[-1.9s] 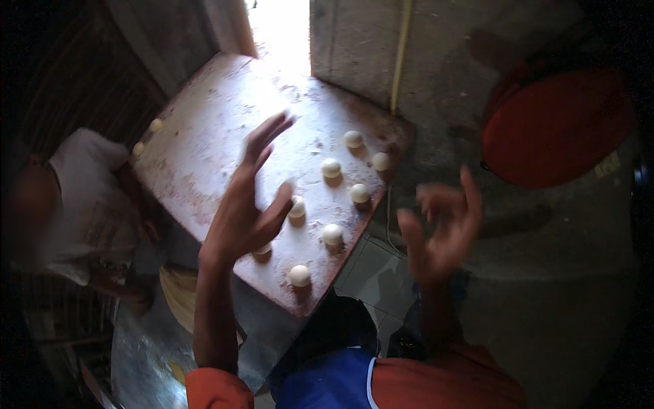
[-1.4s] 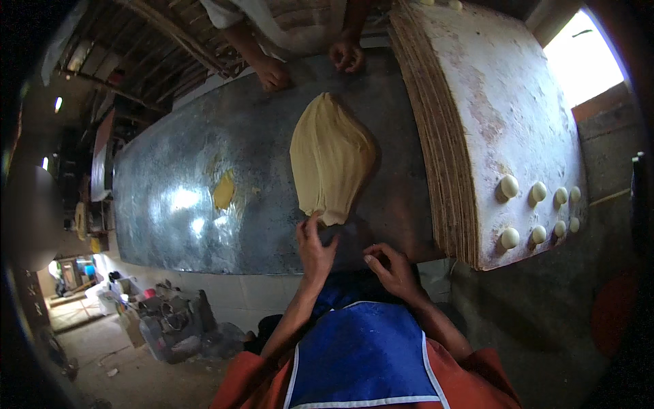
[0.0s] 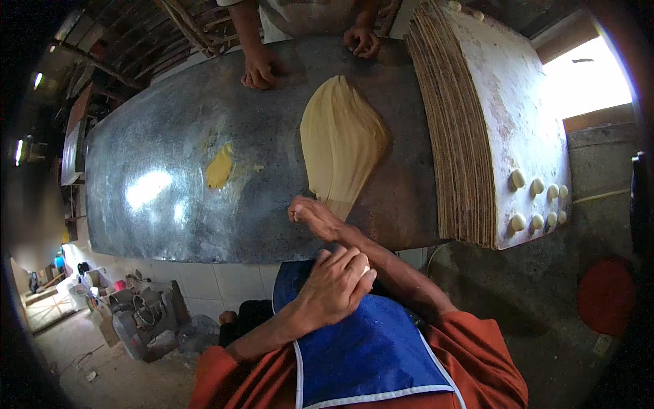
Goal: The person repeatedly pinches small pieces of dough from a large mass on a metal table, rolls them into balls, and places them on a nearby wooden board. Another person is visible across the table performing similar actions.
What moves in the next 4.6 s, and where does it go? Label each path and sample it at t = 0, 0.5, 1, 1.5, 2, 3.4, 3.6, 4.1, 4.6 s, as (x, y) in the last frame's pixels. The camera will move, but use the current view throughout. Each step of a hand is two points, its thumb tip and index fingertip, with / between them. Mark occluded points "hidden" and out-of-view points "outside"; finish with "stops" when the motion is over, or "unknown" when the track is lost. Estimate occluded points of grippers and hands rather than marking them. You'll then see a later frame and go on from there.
small dough ball: (365, 269) (329, 244) (301, 223) (271, 215) hidden (298, 218) (297, 219) (294, 222) (393, 210)
left hand: (346, 267)/(340, 267) (300, 193)/(286, 189) (299, 203)/(287, 201) (291, 201)/(283, 201) (278, 215)/(270, 212) (300, 196)/(290, 196) (291, 194)/(284, 193) (293, 201)/(285, 200) (279, 212)/(271, 210)
right hand: (305, 213)/(304, 218) (369, 207)/(379, 195) (366, 214)/(373, 207) (373, 208)/(381, 201) (381, 200)/(387, 195) (365, 212)/(370, 204) (373, 203)/(381, 193) (372, 206)/(379, 195) (380, 206)/(388, 199)

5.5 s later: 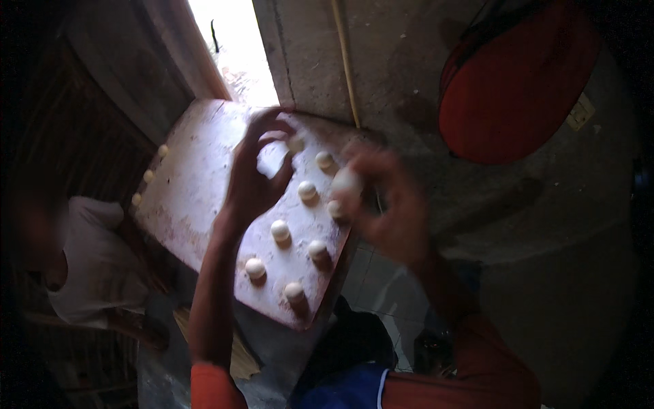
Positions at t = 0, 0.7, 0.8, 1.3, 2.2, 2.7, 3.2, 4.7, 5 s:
large dough mass: (241, 358) (241, 358) (241, 358) (220, 337) stops
small dough ball: (295, 144) (331, 140) stops
small dough ball: (346, 185) (359, 150) stops
small dough ball: hidden hidden hidden (277, 358) hidden hidden hidden (306, 315) (285, 304)
left hand: (285, 164)/(284, 131) (194, 299)/(199, 297) (197, 359)/(205, 359) (259, 370)/(269, 364) (264, 360)/(279, 359) (257, 401)/(259, 401) (247, 386)/(241, 391) (250, 392)/(247, 396) (255, 405)/(248, 399)
right hand: (339, 217)/(352, 183) (318, 345)/(323, 336) (300, 390)/(293, 384) (270, 371)/(258, 362) (245, 396)/(252, 394) (275, 363)/(272, 359) (281, 353)/(274, 344) (287, 335)/(280, 332) (296, 339)/(293, 333)

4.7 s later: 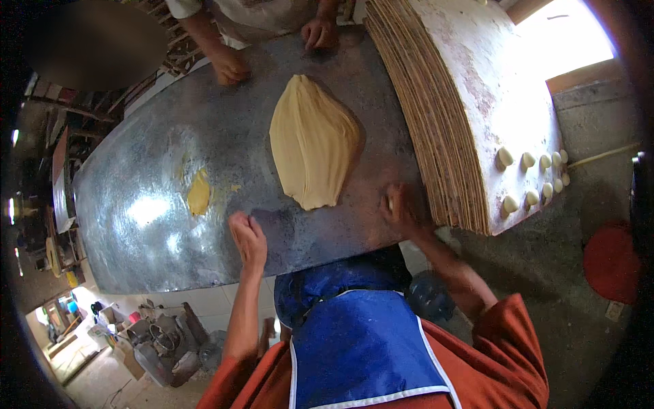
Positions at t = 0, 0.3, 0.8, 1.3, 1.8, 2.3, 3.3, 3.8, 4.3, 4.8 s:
small dough ball: hidden (255, 228) (491, 54) (475, 73) stops
small dough ball: (390, 202) (420, 183) (500, 127) (491, 109) stops
small dough ball: hidden hidden hidden hidden hidden hidden (293, 231) (267, 243) (270, 232) (263, 227)
small dough ball: hidden hidden hidden hidden hidden (316, 209) (314, 235) (381, 220) (379, 222) (382, 214)
left hand: (266, 218)/(259, 220) (257, 235)/(258, 225) (478, 65)/(513, 41) (282, 168)/(273, 146) (293, 198)/(291, 182) (305, 173)/(305, 183) (295, 230)/(290, 217) (279, 235)/(265, 232) (283, 214)/(269, 216) (269, 200)/(259, 201)
right hand: (367, 201)/(371, 194) (370, 212)/(374, 205) (507, 149)/(547, 128) (456, 239)/(511, 205) (307, 195)/(294, 206) (315, 223)/(317, 222) (311, 241)/(307, 224) (370, 227)/(372, 216) (359, 216)/(368, 210) (363, 188)/(369, 178)

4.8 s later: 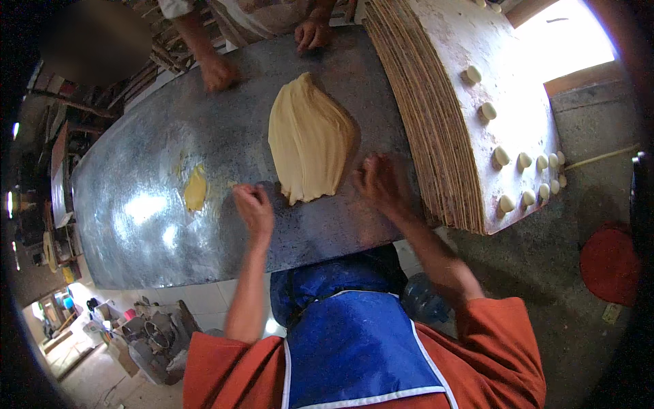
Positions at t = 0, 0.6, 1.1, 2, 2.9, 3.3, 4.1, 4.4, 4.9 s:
small dough ball: (259, 228) (251, 223) (324, 178) (503, 86) stops
small dough ball: (379, 217) (383, 209) (431, 184) (554, 112) (516, 123) stops
small dough ball: hidden hidden hidden hidden hidden (344, 219) (366, 212) (374, 210) (369, 213)
left hand: (266, 200)/(255, 201) (266, 205)/(258, 204) (257, 213)/(250, 214) (513, 87)/(537, 72) (331, 188)/(345, 192) (334, 183)/(344, 195) (298, 244)/(296, 248) (259, 206)/(243, 202) (260, 198)/(248, 200)
right hand: (359, 190)/(366, 181) (359, 205)/(365, 194) (360, 197)/(366, 191) (554, 115)/(593, 117) (348, 203)/(353, 194) (341, 217)/(351, 225) (314, 222)/(316, 216) (368, 193)/(374, 185) (358, 197)/(362, 186)

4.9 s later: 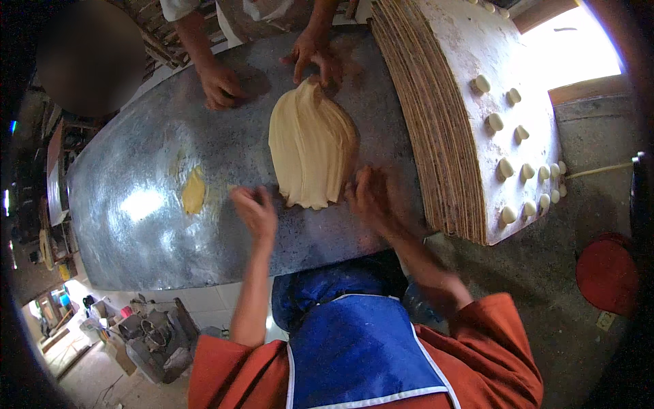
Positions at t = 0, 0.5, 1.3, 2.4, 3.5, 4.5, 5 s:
small dough ball: hidden (274, 231) hidden (351, 246) hidden (260, 230) (505, 96)
small dough ball: (369, 217) (363, 219) hidden (367, 233) (375, 220) (397, 214) (414, 208)
left hand: (259, 201)/(247, 204) (273, 212)/(263, 213) (263, 213)/(257, 215) (359, 252)/(356, 238) (275, 214)/(267, 214) (266, 229)/(261, 223) (488, 105)/(530, 94)
right hand: (358, 201)/(363, 190) (356, 205)/(365, 204) (363, 201)/(371, 191) (364, 239)/(373, 209) (358, 212)/(365, 204) (366, 215)/(373, 210) (435, 233)/(442, 218)

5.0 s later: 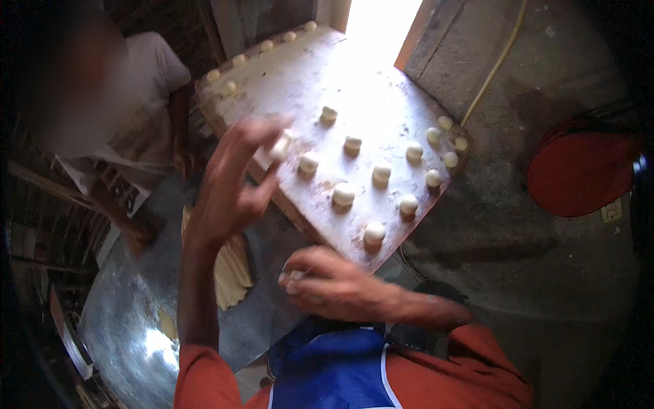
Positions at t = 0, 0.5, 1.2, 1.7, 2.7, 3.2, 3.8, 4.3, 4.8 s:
large dough mass: (231, 268) (231, 268) (213, 255) (213, 259) stops
small dough ball: (279, 146) (363, 97) stops
small dough ball: (295, 276) (392, 125) stops
small dough ball: hidden hidden hidden hidden hidden (213, 326) (214, 327) (215, 327) (220, 306)
small dough ball: hidden hidden hidden (264, 306) hidden hidden (286, 300) hidden hidden
left hand: (271, 168)/(283, 130) (306, 123)/(311, 80) (244, 302)/(234, 299) (244, 286)/(251, 291) (225, 334)/(219, 332) (211, 315)/(205, 321) (227, 314)/(219, 317) (217, 316)/(211, 319) (219, 323)/(211, 324)
right hand: (305, 294)/(299, 281) (404, 153)/(449, 113) (263, 308)/(266, 309) (262, 314)/(275, 313) (290, 298)/(287, 288) (287, 281)/(284, 271) (277, 285)/(278, 277) (289, 276)/(290, 269) (292, 271)/(294, 272)

